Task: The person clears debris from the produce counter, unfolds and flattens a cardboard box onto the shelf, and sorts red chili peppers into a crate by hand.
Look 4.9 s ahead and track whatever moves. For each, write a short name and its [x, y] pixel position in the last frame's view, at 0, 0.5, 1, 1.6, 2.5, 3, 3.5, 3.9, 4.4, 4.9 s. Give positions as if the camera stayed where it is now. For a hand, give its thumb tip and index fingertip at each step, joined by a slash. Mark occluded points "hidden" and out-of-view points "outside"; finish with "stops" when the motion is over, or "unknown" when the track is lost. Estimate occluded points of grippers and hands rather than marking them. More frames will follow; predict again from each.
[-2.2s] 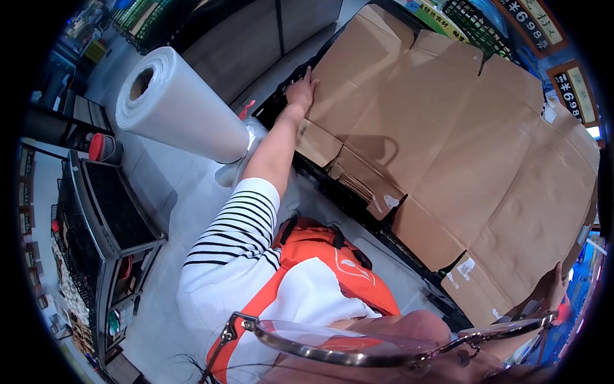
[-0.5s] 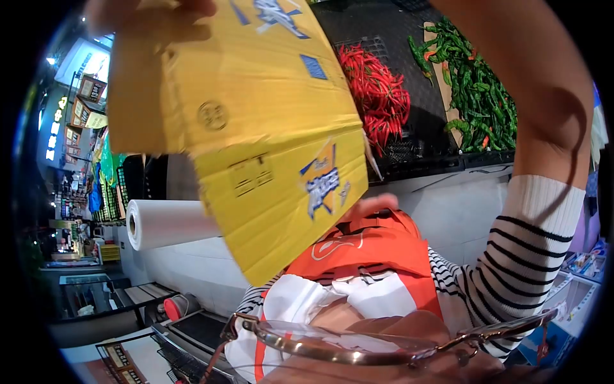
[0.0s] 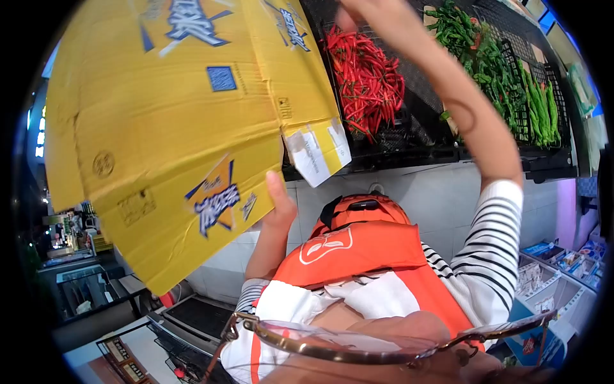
flattened yellow printed cardboard box: [197, 110] [178, 118] [181, 119] [177, 121] [180, 120] [178, 115] [272, 78] [275, 84] [308, 69] [306, 77]
black plastic crate of red chili peppers: [365, 82] [360, 76] [361, 77] [360, 81] [382, 62] [410, 55] [435, 49] [462, 48] [435, 17] [201, 103]
left hand: [271, 175]/[261, 165] [225, 196]/[206, 187] [223, 196]/[209, 188] [222, 195]/[200, 186] [225, 192]/[208, 181] [247, 190]/[237, 172] [325, 163]/[316, 142] [330, 168]/[322, 151] [353, 151]/[370, 147] [326, 189]/[349, 194]
right hand: [344, 2]/[339, 6] [326, 121]/[340, 99] [326, 104]/[338, 96] [329, 97]/[338, 96] [363, 82]/[366, 90] [396, 67]/[397, 85] [443, 79]/[442, 98] [486, 81]/[482, 102] [545, 90]/[519, 122] [182, 142]/[221, 143]

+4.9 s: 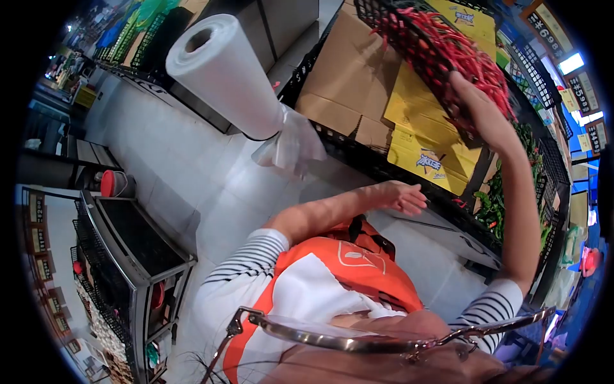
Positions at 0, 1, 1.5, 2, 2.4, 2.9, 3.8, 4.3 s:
flattened yellow printed cardboard box: [436, 110] [436, 110] [436, 110] [436, 110] [443, 99] [439, 76] [482, 108] [531, 148]
black plastic crate of red chili peppers: [446, 62] [346, 67] [341, 75] stops
handful of red chili peppers: [460, 204] [460, 204] [460, 204] [460, 204] [456, 178] [467, 141] [460, 200] [454, 199]
left hand: [418, 183]/[423, 199] [298, 170]/[312, 173] [319, 163]/[330, 168] [382, 135]/[380, 127] [391, 110]/[391, 113] [359, 77]/[357, 72] [440, 118]/[425, 96] [495, 179]/[499, 166]
right hand: [457, 77]/[448, 99] [303, 55]/[311, 67] [295, 79]/[306, 80] [493, 162]/[490, 161] [453, 190]/[454, 176] [457, 146]/[459, 144] [462, 209]/[459, 199] [458, 209]/[456, 205]

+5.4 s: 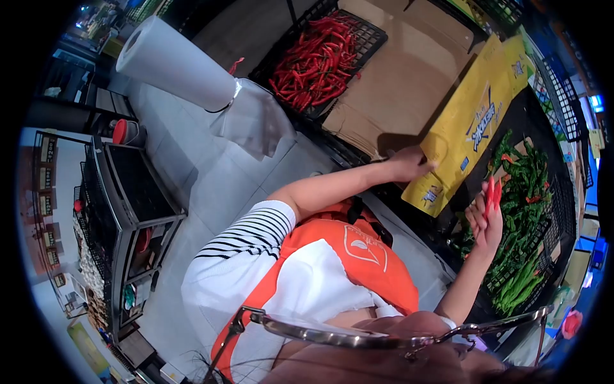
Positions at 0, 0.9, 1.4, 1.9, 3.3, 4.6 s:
flattened yellow printed cardboard box: [470, 125] [470, 102] stops
left hand: [434, 169]/[430, 157] [317, 100]/[323, 94] [346, 52]/[348, 45] [371, 55]/[382, 34] [288, 31]/[286, 33] [324, 92]/[317, 86]
right hand: [493, 205]/[483, 182] [319, 17]/[321, 21] [366, 101]/[367, 97] [357, 76]/[363, 72] [354, 100]/[356, 101] [347, 71]/[352, 71]

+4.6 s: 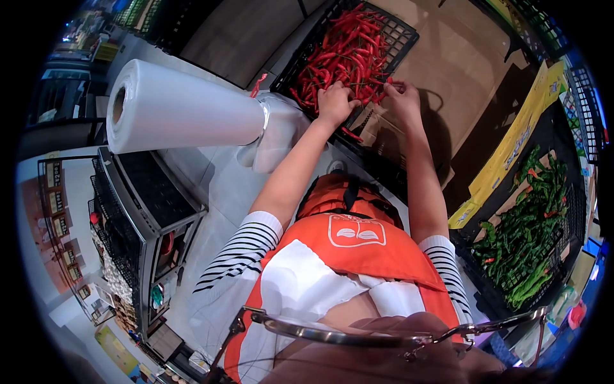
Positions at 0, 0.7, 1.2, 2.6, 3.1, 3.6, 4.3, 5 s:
red chili pepper: [389, 83] [389, 114] [377, 119] hidden hidden hidden hidden hidden
red chili pepper: hidden hidden [333, 135] [317, 158] [323, 70] hidden hidden hidden
left hand: [359, 105]/[350, 97] [353, 103]/[347, 103] [330, 128]/[331, 136] [314, 168]/[312, 167] [324, 75]/[317, 72] [340, 87]/[335, 83] [341, 108]/[332, 89] [352, 103]/[357, 88]
right hand: [385, 83]/[389, 81] [396, 104]/[399, 101] [384, 109]/[388, 105] [385, 60]/[389, 53] [340, 89]/[344, 74] [396, 64]/[405, 63] [377, 51]/[383, 36] [372, 48]/[376, 32]

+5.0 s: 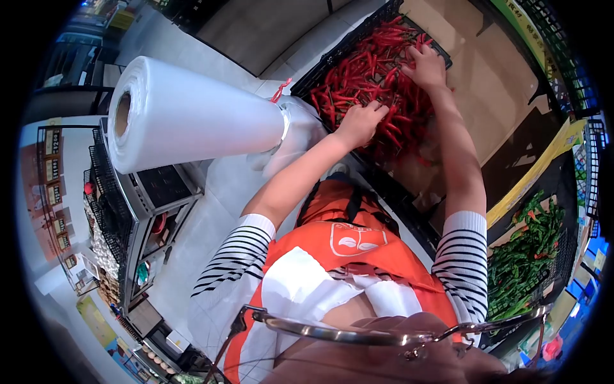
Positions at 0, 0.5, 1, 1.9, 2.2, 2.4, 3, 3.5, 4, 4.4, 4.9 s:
small bunch of orange and red chili peppers: hidden hidden hidden hidden hidden hidden hidden [397, 139] [353, 155] [345, 159] [339, 154]
left hand: [374, 122]/[383, 108] [370, 82]/[374, 61] [356, 114]/[356, 85] [356, 107]/[352, 99] [373, 140]/[372, 134] [382, 147]/[381, 140] [373, 153]/[374, 148] [388, 123]/[399, 131] [353, 138]/[361, 143] [346, 154]/[351, 157] [337, 153]/[352, 141]
right hand: [404, 67]/[410, 51] [425, 127]/[445, 124] [386, 140]/[406, 114] [437, 131]/[453, 131] [397, 171]/[418, 153] [407, 164]/[423, 153] [412, 155]/[415, 155] [417, 154]/[416, 144] [426, 67]/[429, 66] [364, 96]/[374, 89] [368, 92]/[373, 90]

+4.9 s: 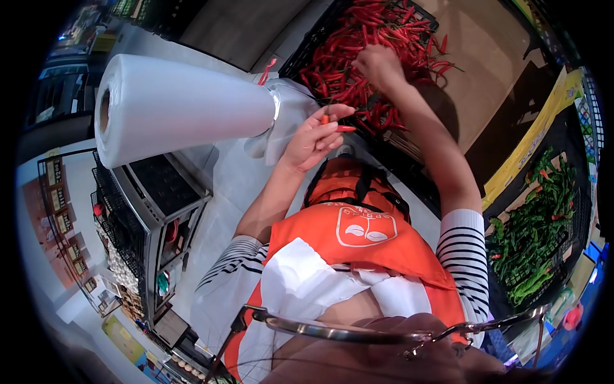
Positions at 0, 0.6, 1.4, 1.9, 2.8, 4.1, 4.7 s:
small bunch of orange and red chili peppers: [334, 125] [334, 137] [356, 108] [342, 105] [318, 125] [331, 127] [353, 104]
left hand: [332, 124]/[345, 110] [340, 144]/[354, 114] [356, 81]/[370, 80] [337, 90]/[354, 95] [311, 111]/[328, 116] [329, 116]/[342, 123] [350, 88]/[365, 86]
right hand: [357, 62]/[362, 60] [356, 70]/[358, 67] [376, 83]/[372, 86] [391, 121]/[413, 111] [413, 53]/[430, 55] [428, 50]/[435, 53] [414, 66]/[426, 71]

